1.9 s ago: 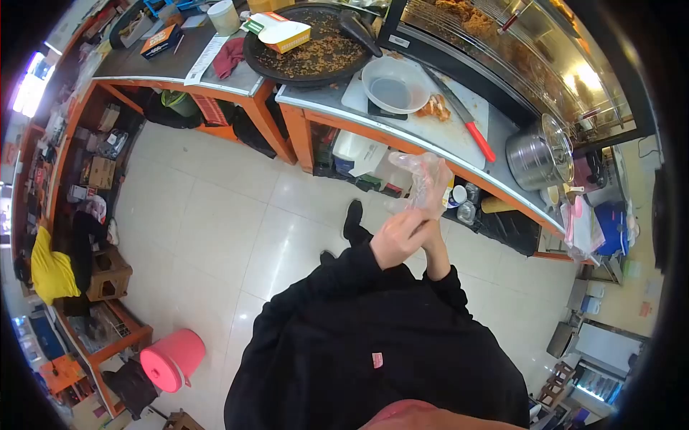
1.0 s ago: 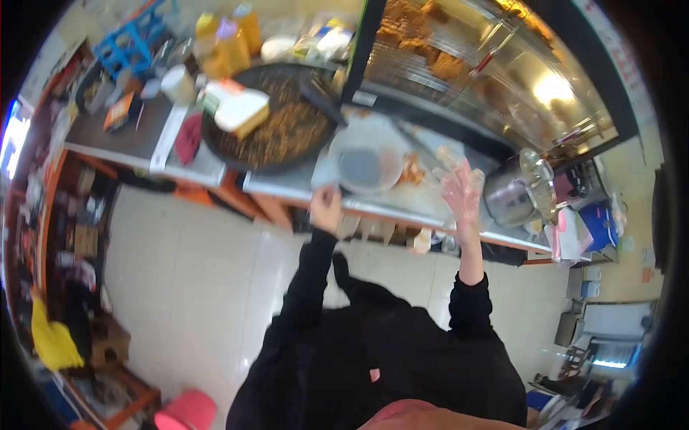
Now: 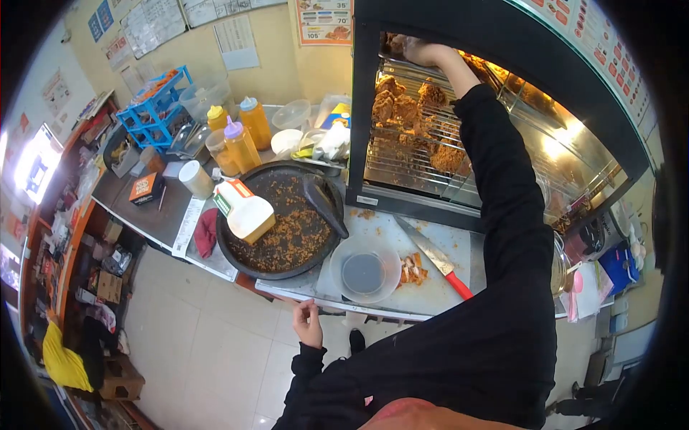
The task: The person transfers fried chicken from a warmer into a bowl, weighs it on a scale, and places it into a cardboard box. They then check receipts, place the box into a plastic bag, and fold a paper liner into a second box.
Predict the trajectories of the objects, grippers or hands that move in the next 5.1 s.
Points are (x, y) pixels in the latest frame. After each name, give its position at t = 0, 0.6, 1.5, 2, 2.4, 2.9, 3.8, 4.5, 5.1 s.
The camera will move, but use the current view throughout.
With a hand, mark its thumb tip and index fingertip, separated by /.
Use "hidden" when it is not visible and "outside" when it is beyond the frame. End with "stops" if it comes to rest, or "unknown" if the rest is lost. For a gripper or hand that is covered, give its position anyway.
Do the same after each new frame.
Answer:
small fried chicken pieces: hidden (410, 47) (388, 207) (368, 273) stops
left hand: (313, 306)/(312, 302) (309, 307)/(309, 303) (319, 306)/(316, 301) (337, 291)/(325, 281) (343, 282)/(327, 276) (341, 276)/(327, 272) (331, 285)/(318, 280) (339, 295)/(334, 286) (341, 296)/(335, 287)
right hand: (400, 43)/(398, 31) (413, 47)/(409, 44) (369, 217)/(362, 207) (382, 202)/(381, 171) (403, 45)/(407, 40) (404, 45)/(407, 41) (456, 73)/(439, 58) (367, 261)/(358, 254) (384, 244)/(381, 235)

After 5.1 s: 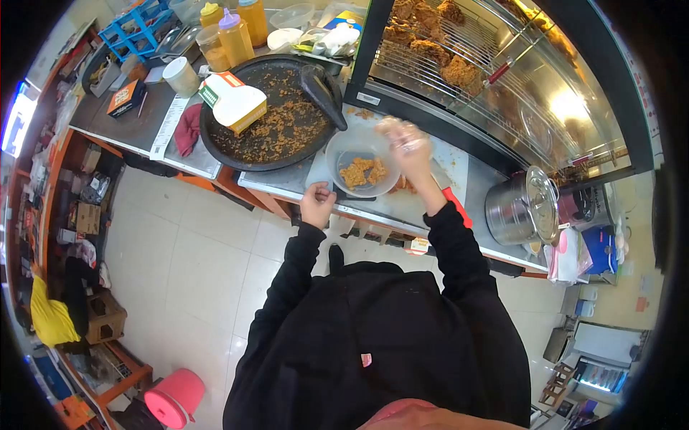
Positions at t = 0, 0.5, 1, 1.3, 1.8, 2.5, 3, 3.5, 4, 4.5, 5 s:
clear plastic bowl: (363, 163) (363, 163) (390, 148) (440, 148) (449, 150) (449, 150) (442, 162) (463, 145) (439, 139) (360, 166) (360, 163)
small fried chicken pieces: (363, 172) (363, 172) (388, 161) (435, 159) (438, 164) (398, 131) (417, 143) stops
right hand: (389, 136)/(386, 126) (412, 143)/(419, 131) (423, 156)/(420, 156) (466, 162)/(466, 163) (432, 174)/(437, 154) (397, 141)/(398, 119) (462, 172)/(471, 167) (475, 137)/(479, 133) (475, 146)/(477, 143) (391, 161)/(393, 160) (452, 149)/(463, 146)

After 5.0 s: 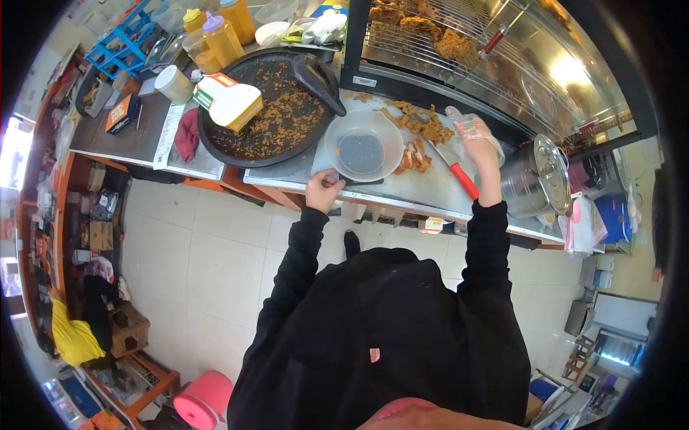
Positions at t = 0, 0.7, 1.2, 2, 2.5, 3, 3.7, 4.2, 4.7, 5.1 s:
small fried chicken pieces: (420, 123) (420, 123) (420, 123) (419, 119) (411, 104) (366, 121) (363, 120) (367, 118) (362, 150) (362, 150)
left hand: (343, 183)/(335, 173) (341, 181)/(333, 172) (335, 177)/(332, 169) (320, 187)/(319, 175) (281, 133)/(278, 128) (282, 122)/(279, 123) (283, 124)/(280, 125) (281, 122)/(278, 132) stops
right hand: (455, 124)/(466, 120) (464, 140)/(481, 126) (425, 146)/(428, 123) (433, 128)/(433, 111) (408, 114)/(405, 98) (366, 131)/(359, 118) (360, 131)/(359, 119) (368, 129)/(360, 109) (378, 130)/(368, 106) (412, 124)/(404, 111)

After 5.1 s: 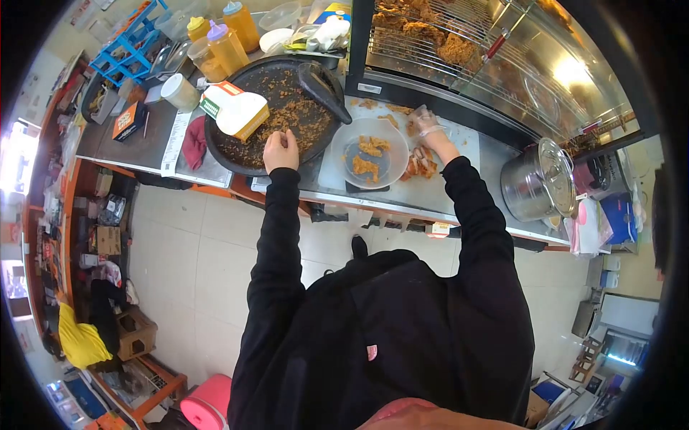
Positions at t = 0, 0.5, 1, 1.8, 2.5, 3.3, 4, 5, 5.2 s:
right hand: (417, 130)/(409, 117) (386, 142)/(376, 128) (394, 118)/(389, 110) (405, 113)/(402, 105) outside outside (386, 133)/(383, 127) (446, 117)/(443, 105) (384, 142)/(383, 122)

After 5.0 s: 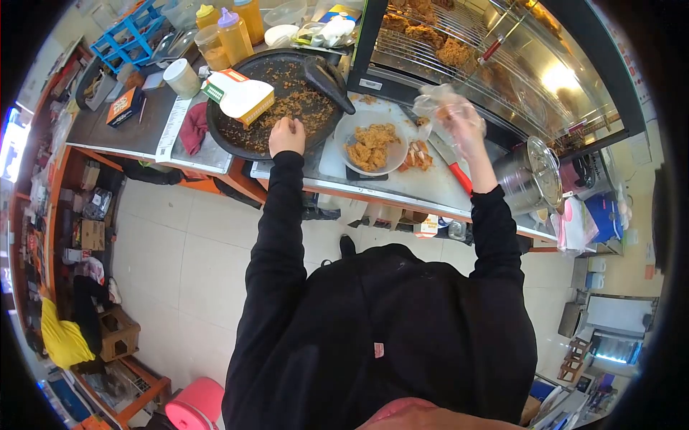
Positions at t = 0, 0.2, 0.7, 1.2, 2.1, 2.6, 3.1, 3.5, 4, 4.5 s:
clear plastic bowl: (371, 143) (371, 143) (371, 143) (371, 143) (371, 143) (382, 142) (317, 74) (272, 56) (281, 36) (336, 42)
white, green and orange cardboard box: (239, 96) (239, 96) (239, 96) (239, 96) (240, 96) (247, 100) (289, 84) (271, 76) (264, 70) (255, 71)
small fried chicken pieces: (371, 147) (371, 147) (371, 147) (371, 147) (371, 147) (381, 143) (315, 75) (261, 67) (278, 78) (266, 80)
left hand: (297, 120)/(292, 129) (297, 120)/(292, 128) (297, 120)/(293, 129) (297, 118)/(293, 127) (241, 117)/(239, 125) (233, 126)/(231, 107) (266, 111)/(262, 88) (265, 101)/(254, 82) (260, 96)/(242, 75) (252, 98)/(238, 76)
right hand: (446, 108)/(444, 99) (389, 130)/(389, 111) (437, 118)/(438, 110) (430, 112)/(429, 101) (404, 123)/(418, 117) (418, 156)/(421, 152) (351, 79)/(361, 65) (279, 69)/(285, 58) (291, 54)/(296, 46) (355, 57)/(366, 52)

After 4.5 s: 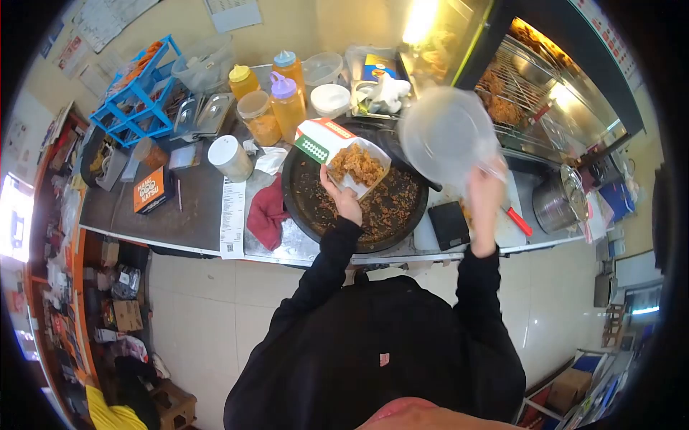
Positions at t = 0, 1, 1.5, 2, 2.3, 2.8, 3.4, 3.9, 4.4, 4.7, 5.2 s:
clear plastic bowl: (448, 137) (463, 179) (463, 179) (463, 179) (463, 179) hidden hidden hidden hidden hidden hidden
white, green and orange cardboard box: (342, 156) (300, 168) (211, 212) (151, 256) (167, 224) (178, 204) (181, 224) (173, 205) stops
small fried chicken pieces: (356, 166) (304, 199) (228, 236) (175, 270) (188, 241) (195, 224) hidden hidden hidden hidden hidden
left hand: (353, 192)/(326, 164) (305, 219)/(273, 196) (231, 261)/(195, 240) (167, 290)/(150, 271) (175, 256)/(164, 234) (175, 204)/(171, 195) (180, 235)/(182, 233) (174, 212)/(177, 216) stops
right hand: (478, 162)/(482, 154) (532, 119)/(535, 120) (492, 113)/(491, 107) (352, 161)/(356, 160) (257, 180)/(259, 175) (193, 197)/(208, 195) (209, 226)/(198, 211) (195, 204)/(196, 209) (192, 203)/(198, 210) (192, 201)/(200, 212) (190, 198)/(202, 196)

